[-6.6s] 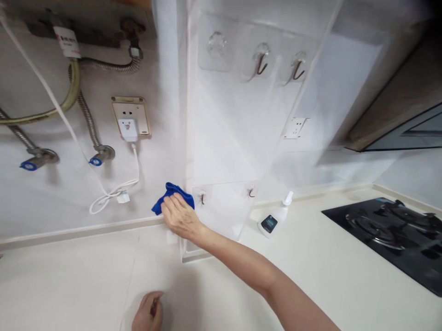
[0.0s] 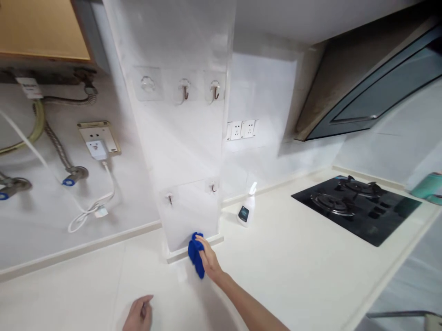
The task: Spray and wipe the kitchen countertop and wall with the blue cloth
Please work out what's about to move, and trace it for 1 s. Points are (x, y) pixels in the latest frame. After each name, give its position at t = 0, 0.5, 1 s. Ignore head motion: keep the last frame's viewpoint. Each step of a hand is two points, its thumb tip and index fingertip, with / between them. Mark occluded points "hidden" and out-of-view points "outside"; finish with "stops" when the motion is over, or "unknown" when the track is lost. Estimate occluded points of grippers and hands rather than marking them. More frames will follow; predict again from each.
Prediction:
blue cloth: (196, 253) (203, 319) (203, 321)
left hand: (149, 306)/(150, 300) (185, 298)/(202, 300) (196, 321)/(197, 307)
right hand: (200, 250)/(195, 241) (206, 296)/(199, 290) (211, 309)/(211, 300)

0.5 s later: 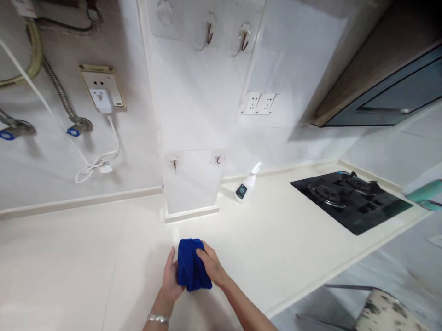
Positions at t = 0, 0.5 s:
left hand: (179, 248)/(193, 252) (186, 265)/(187, 257)
right hand: (197, 248)/(192, 243) (199, 259)/(200, 253)

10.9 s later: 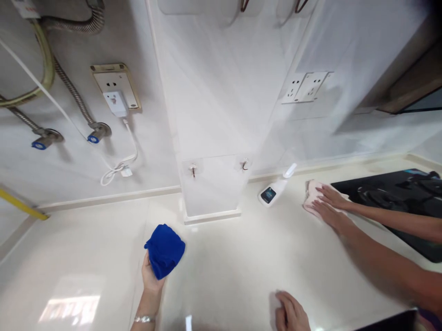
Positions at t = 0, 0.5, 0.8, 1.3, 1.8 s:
blue cloth: (164, 249) (178, 234) (175, 225) (169, 199) (168, 223)
left hand: (150, 248)/(165, 241) (184, 228)/(181, 219) (179, 215)/(181, 207) (175, 193)/(171, 190) (180, 222)/(173, 211)

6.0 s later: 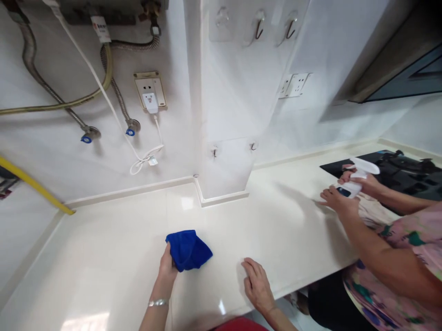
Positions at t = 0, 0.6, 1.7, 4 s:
blue cloth: hidden (186, 224) (161, 258) (56, 315)

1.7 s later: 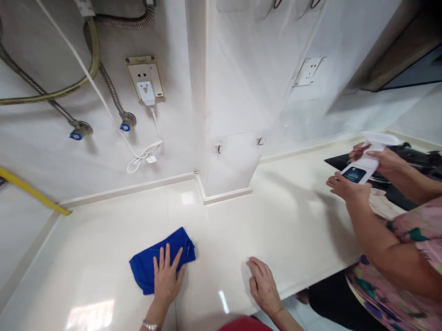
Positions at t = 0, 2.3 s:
blue cloth: (162, 260) (53, 324)
left hand: (181, 266)/(180, 249) (80, 294)/(69, 292)

